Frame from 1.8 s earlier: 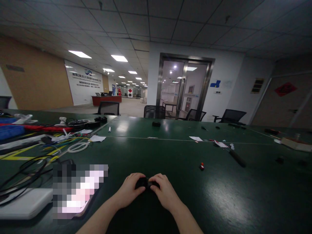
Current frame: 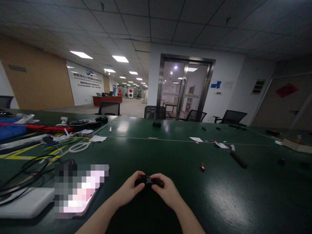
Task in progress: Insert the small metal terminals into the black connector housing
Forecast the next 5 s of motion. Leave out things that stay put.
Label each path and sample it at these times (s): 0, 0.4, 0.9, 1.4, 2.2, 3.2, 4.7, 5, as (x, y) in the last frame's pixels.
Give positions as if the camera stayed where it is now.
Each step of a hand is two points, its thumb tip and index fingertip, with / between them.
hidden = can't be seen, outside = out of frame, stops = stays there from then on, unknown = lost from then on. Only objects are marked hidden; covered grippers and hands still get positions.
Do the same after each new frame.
small metal terminal: (149, 179) (150, 178) (149, 179) (149, 180) (150, 181) (167, 165) (174, 164) (173, 164)
right hand: (154, 187)/(151, 178) (154, 185)/(152, 174) (152, 187)/(151, 176) (151, 186)/(150, 179) (152, 185)/(150, 181) (168, 167)/(168, 164) (177, 164)/(177, 162) (175, 164)/(175, 162)

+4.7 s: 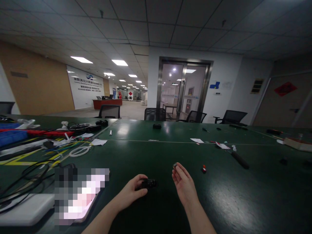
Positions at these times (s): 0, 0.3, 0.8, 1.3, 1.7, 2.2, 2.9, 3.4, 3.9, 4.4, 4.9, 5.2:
small metal terminal: (175, 166) (173, 166) (169, 167) (152, 180) (150, 183) (151, 185) (151, 183) (150, 182) stops
right hand: (177, 166)/(177, 163) (176, 166)/(176, 164) (171, 169)/(170, 165) (153, 184)/(152, 179) (153, 188)/(150, 183) (153, 190)/(151, 185) (155, 192)/(153, 180) (155, 190)/(152, 179) (154, 188)/(151, 185) (154, 188)/(154, 176) stops

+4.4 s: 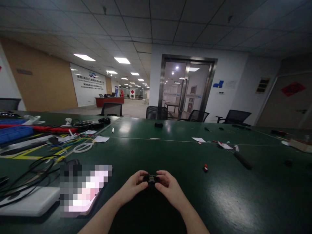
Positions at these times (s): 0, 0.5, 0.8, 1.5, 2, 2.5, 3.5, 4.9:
small metal terminal: (152, 178) (152, 178) (152, 178) (152, 178) (152, 178) (152, 178) (153, 179) (163, 169)
right hand: (156, 186)/(156, 174) (157, 184)/(156, 174) (157, 184)/(156, 175) (157, 184)/(155, 176) (156, 184)/(155, 176) (156, 184)/(155, 177) (155, 186)/(153, 176) (164, 171)/(164, 167)

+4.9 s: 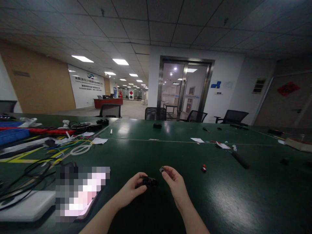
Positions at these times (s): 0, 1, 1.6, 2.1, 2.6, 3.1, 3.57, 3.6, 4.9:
small metal terminal: (161, 170) (169, 166) (169, 166) (167, 167) (154, 176) (151, 182) stops
right hand: (162, 172)/(162, 168) (171, 166)/(170, 164) (171, 167)/(169, 164) (170, 168)/(168, 164) (156, 180)/(155, 176) (154, 188)/(152, 182) (154, 191)/(152, 183) (153, 192)/(151, 183) (153, 190)/(149, 180)

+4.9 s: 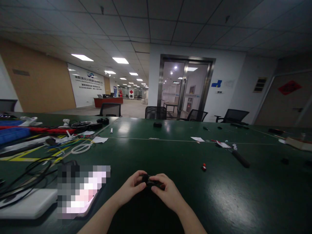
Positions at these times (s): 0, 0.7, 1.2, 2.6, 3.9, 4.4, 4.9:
small metal terminal: (150, 181) (151, 182) (151, 183) (150, 176) (151, 179) (157, 173) (166, 166)
right hand: (154, 189)/(149, 179) (153, 189)/(151, 180) (154, 189)/(151, 184) (155, 182)/(154, 174) (152, 187)/(151, 178) (157, 177)/(157, 171) (166, 169)/(167, 164)

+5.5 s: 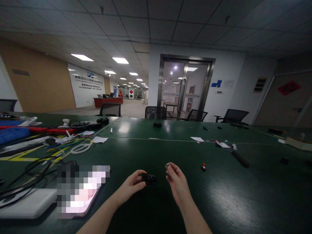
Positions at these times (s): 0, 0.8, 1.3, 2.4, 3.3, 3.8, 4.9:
small metal terminal: (168, 165) (169, 165) (166, 165) (151, 177) stops
right hand: (169, 167)/(169, 163) (170, 166)/(170, 163) (169, 166)/(168, 162) (152, 183)/(150, 179) (153, 185)/(151, 182) (152, 185)/(150, 181) (152, 184)/(151, 176)

